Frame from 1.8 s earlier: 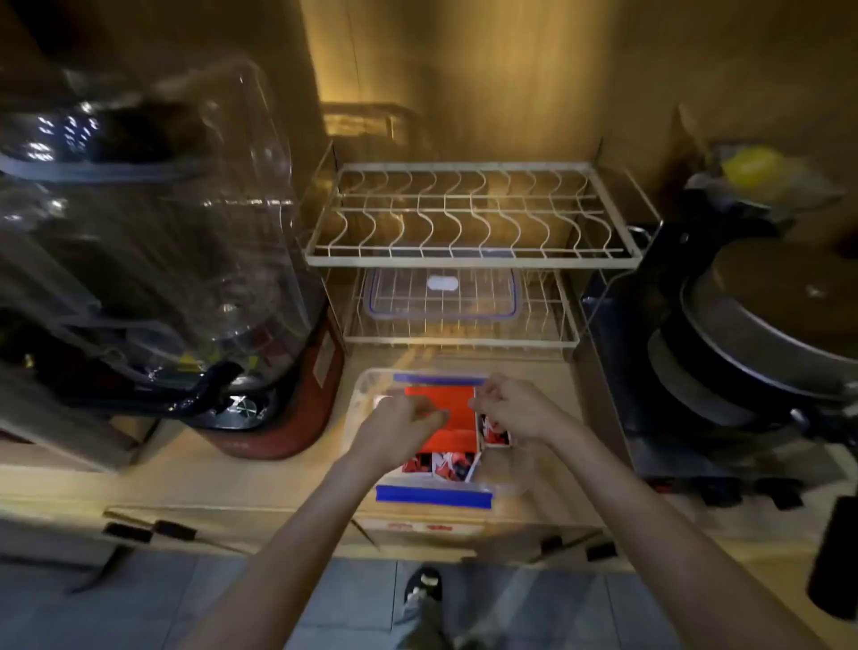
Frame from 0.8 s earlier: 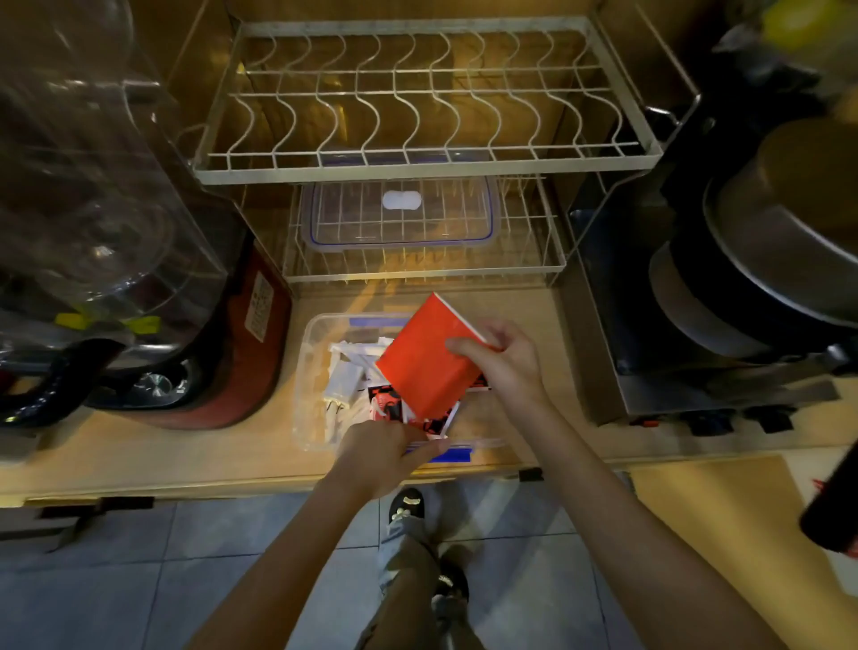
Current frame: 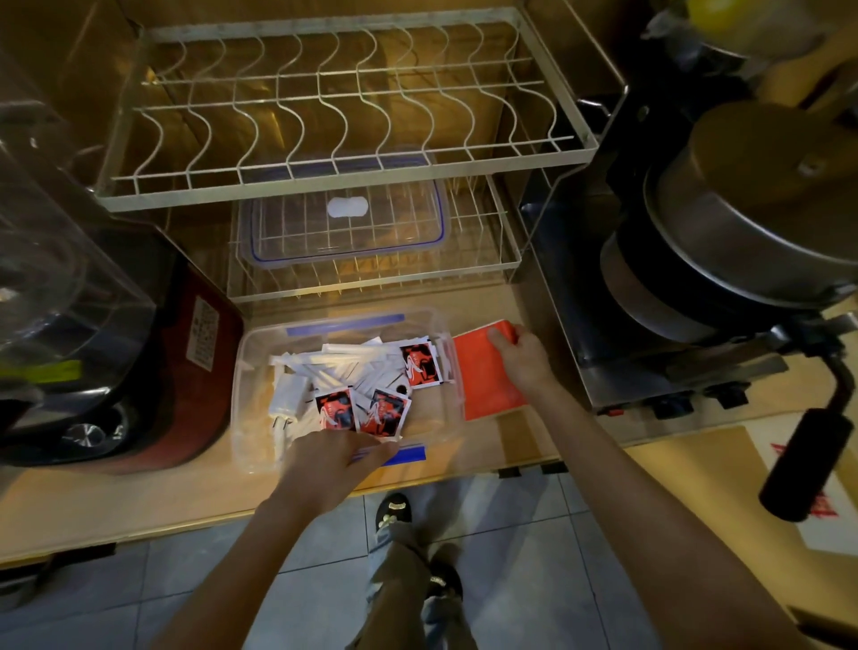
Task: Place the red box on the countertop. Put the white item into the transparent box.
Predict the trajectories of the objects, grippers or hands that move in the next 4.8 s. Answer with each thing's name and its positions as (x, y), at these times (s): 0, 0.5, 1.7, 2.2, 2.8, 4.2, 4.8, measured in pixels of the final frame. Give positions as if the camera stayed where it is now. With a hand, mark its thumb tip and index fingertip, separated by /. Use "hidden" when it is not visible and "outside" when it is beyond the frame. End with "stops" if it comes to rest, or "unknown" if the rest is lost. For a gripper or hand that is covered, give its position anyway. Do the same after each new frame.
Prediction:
white charger block: (288, 394) (288, 394) hidden (352, 358) (493, 332) (485, 338) (485, 338)
white oval earbud case: hidden hidden hidden (389, 352) (513, 372) (504, 375) (504, 375)
left hand: (390, 446)/(392, 440) (397, 440)/(387, 446) (283, 421)/(305, 373) (353, 378)/(359, 327) (488, 347)/(513, 311) (342, 416)/(345, 385) (335, 415)/(340, 376)
right hand: (492, 327)/(497, 336) (488, 320)/(497, 297) (400, 388)/(376, 369) (399, 359)/(388, 330) (519, 372)/(529, 362) (408, 376)/(402, 343) (409, 368)/(403, 363)

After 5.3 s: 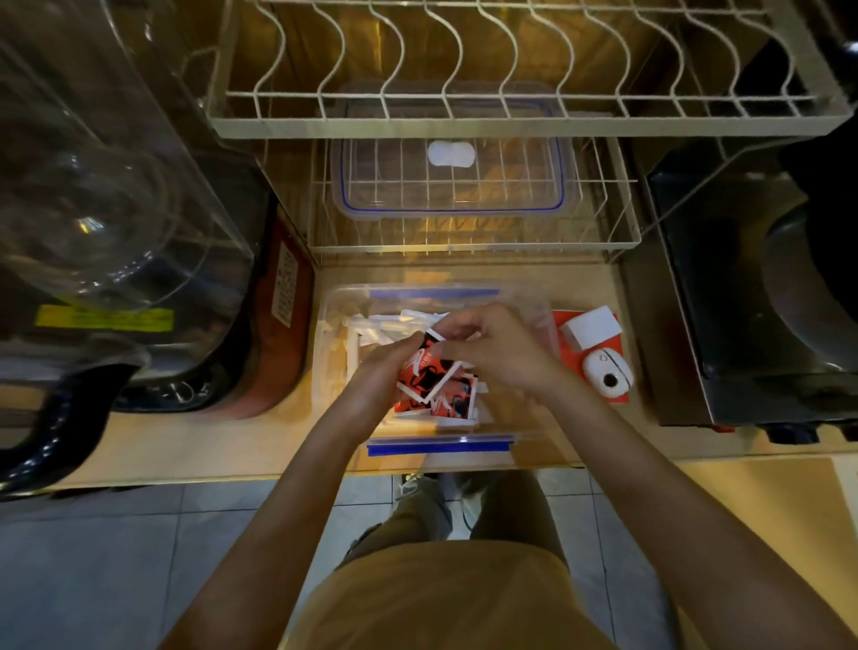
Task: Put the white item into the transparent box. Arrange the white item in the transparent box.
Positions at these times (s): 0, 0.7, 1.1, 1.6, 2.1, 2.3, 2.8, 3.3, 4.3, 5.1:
red and black sachet: (428, 369) (385, 362) (386, 369) hidden hidden hidden hidden hidden hidden hidden
red and black sachet: (454, 398) (455, 374) (400, 372) (374, 369) (400, 367) hidden hidden hidden hidden hidden
red and black sachet: (409, 401) (409, 401) (409, 401) (414, 389) (453, 329) (429, 359) (440, 352) (437, 359) (450, 370) (504, 398)
left hand: (423, 332)/(449, 349) (374, 343)/(400, 344) (395, 360)/(400, 345) (372, 361)/(381, 338) (387, 342)/(412, 341) (416, 338)/(441, 340) (437, 355)/(447, 330) (425, 368)/(426, 346) (441, 379)/(439, 370) (498, 392)/(493, 392)
right hand: (434, 348)/(422, 337) (460, 363)/(451, 351) (411, 350)/(399, 333) (415, 388)/(405, 349) (459, 313)/(460, 294) (425, 339)/(433, 320) (453, 360)/(447, 350) (456, 357)/(445, 341) (472, 373)/(459, 364) (551, 352)/(550, 354)

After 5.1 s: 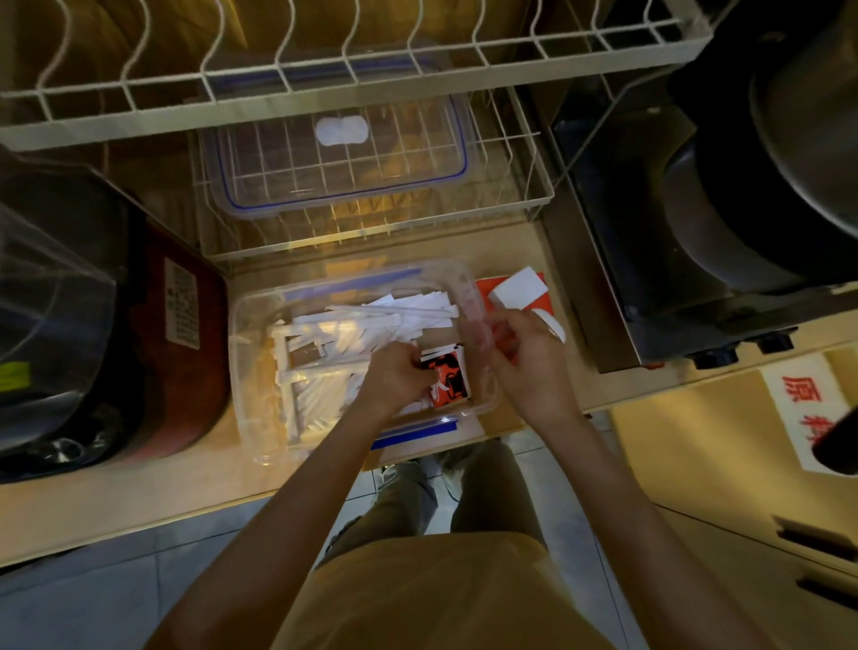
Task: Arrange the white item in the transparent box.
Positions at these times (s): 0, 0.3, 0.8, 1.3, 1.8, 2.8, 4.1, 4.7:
left hand: (437, 372)/(434, 373) (433, 378)/(424, 358) (393, 381)/(403, 351) (385, 370)/(387, 358) (447, 414)/(418, 386) (450, 408)/(409, 403) (331, 372)/(340, 338) (332, 367)/(329, 343)
right hand: (477, 324)/(479, 325) (476, 334)/(467, 310) (419, 356)/(416, 334) (427, 363)/(418, 339) (424, 368)/(418, 340) (422, 372)/(419, 339) (419, 321)/(403, 294) (455, 291)/(441, 282)

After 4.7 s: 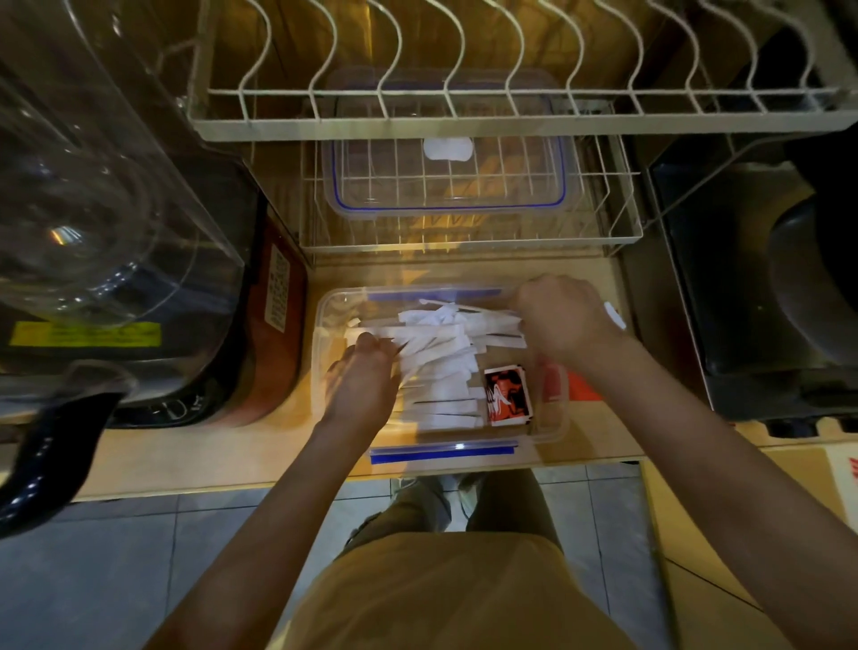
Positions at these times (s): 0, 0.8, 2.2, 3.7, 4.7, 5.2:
bunch of white stick packets: (436, 365) (434, 367) (421, 366) (431, 386) stops
left hand: (398, 369)/(397, 346) (402, 367)/(380, 289) (402, 387)/(413, 368) (379, 382)/(383, 380) (368, 369)/(364, 321) (387, 347)/(378, 314)
right hand: (534, 316)/(518, 305) (479, 346)/(467, 342) (505, 313)/(481, 311) (466, 348)/(457, 344) (502, 338)/(484, 310) (484, 335)/(490, 334)

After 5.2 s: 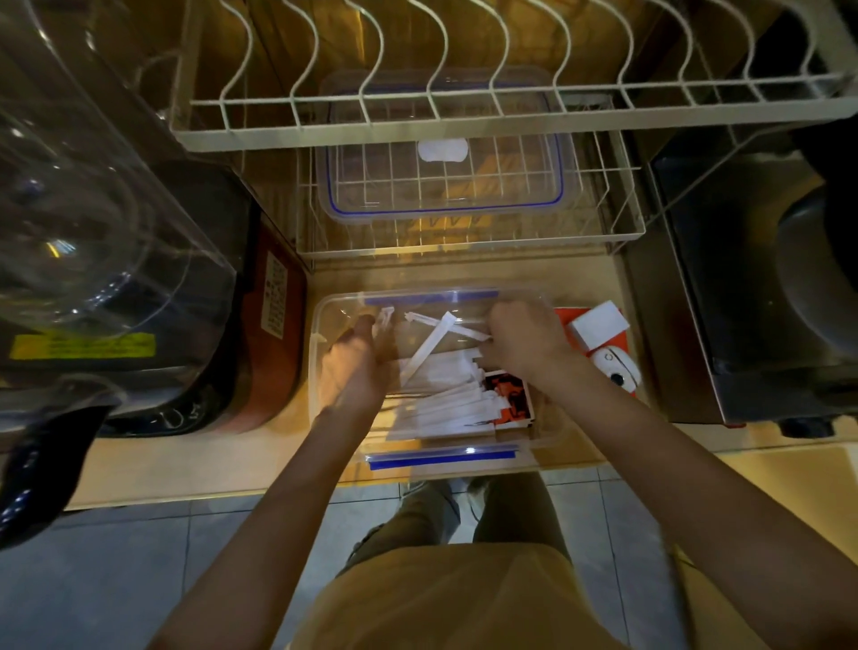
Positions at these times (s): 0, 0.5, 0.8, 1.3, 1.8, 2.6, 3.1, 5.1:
bunch of white stick packets: (440, 395) (447, 395) (445, 392) (418, 392) (438, 391) (431, 372) (426, 367) (445, 326)
left hand: (386, 351)/(377, 318) (446, 385)/(461, 378) (439, 411)/(452, 397) (426, 406)/(413, 343) (426, 415)/(439, 338) (435, 380)/(437, 363) (432, 379)/(434, 360) (474, 338)/(479, 319)
right hand: (484, 337)/(490, 335) (530, 343)/(513, 333) (481, 355)/(469, 357) (432, 407)/(422, 400) (496, 386)/(482, 381) (495, 390)/(481, 378) (498, 392)/(488, 361) (413, 343)/(414, 306)

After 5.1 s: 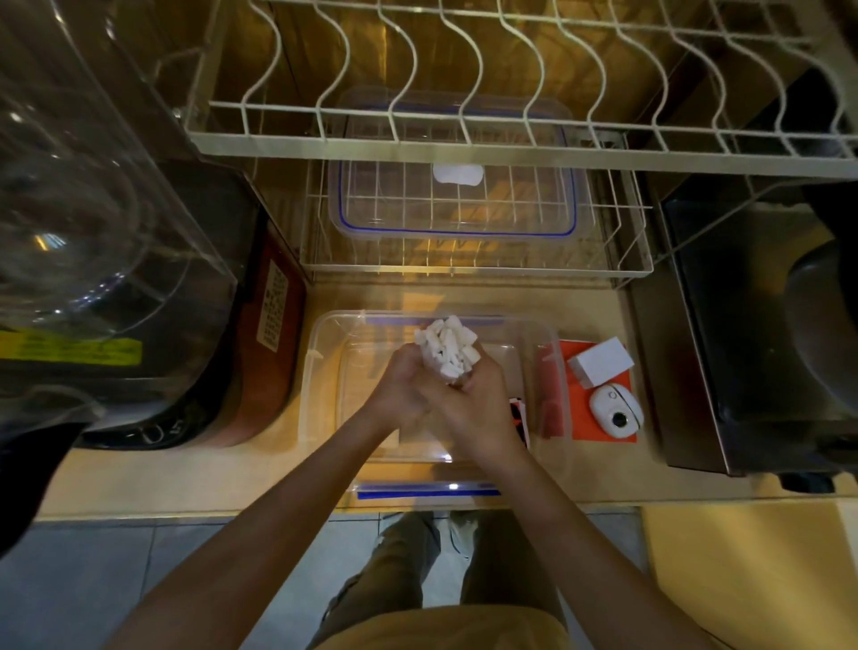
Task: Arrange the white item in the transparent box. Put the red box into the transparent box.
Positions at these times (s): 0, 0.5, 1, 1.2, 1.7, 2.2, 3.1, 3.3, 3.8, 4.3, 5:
bunch of white stick packets: (448, 351) (439, 376) (431, 397) (417, 417) (405, 437) (407, 441) (428, 444) (430, 449) (436, 455) (475, 472) (475, 472)
left hand: (477, 366)/(484, 347) (448, 372)/(462, 359) (427, 393)/(433, 376) (407, 406)/(411, 395) (394, 426)/(408, 396) (414, 429)/(401, 394) (415, 425)/(405, 399) (415, 424)/(406, 408) (415, 424)/(410, 408) (478, 373)/(467, 357) (610, 375)/(587, 345)
right hand: (415, 367)/(418, 328) (421, 356)/(410, 328) (434, 376)/(438, 346) (428, 428)/(416, 392) (411, 446)/(401, 419) (424, 405)/(409, 386) (480, 396)/(476, 415) (470, 394)/(458, 408) (480, 400)/(474, 427) (570, 393)/(562, 382) (602, 417)/(632, 387)

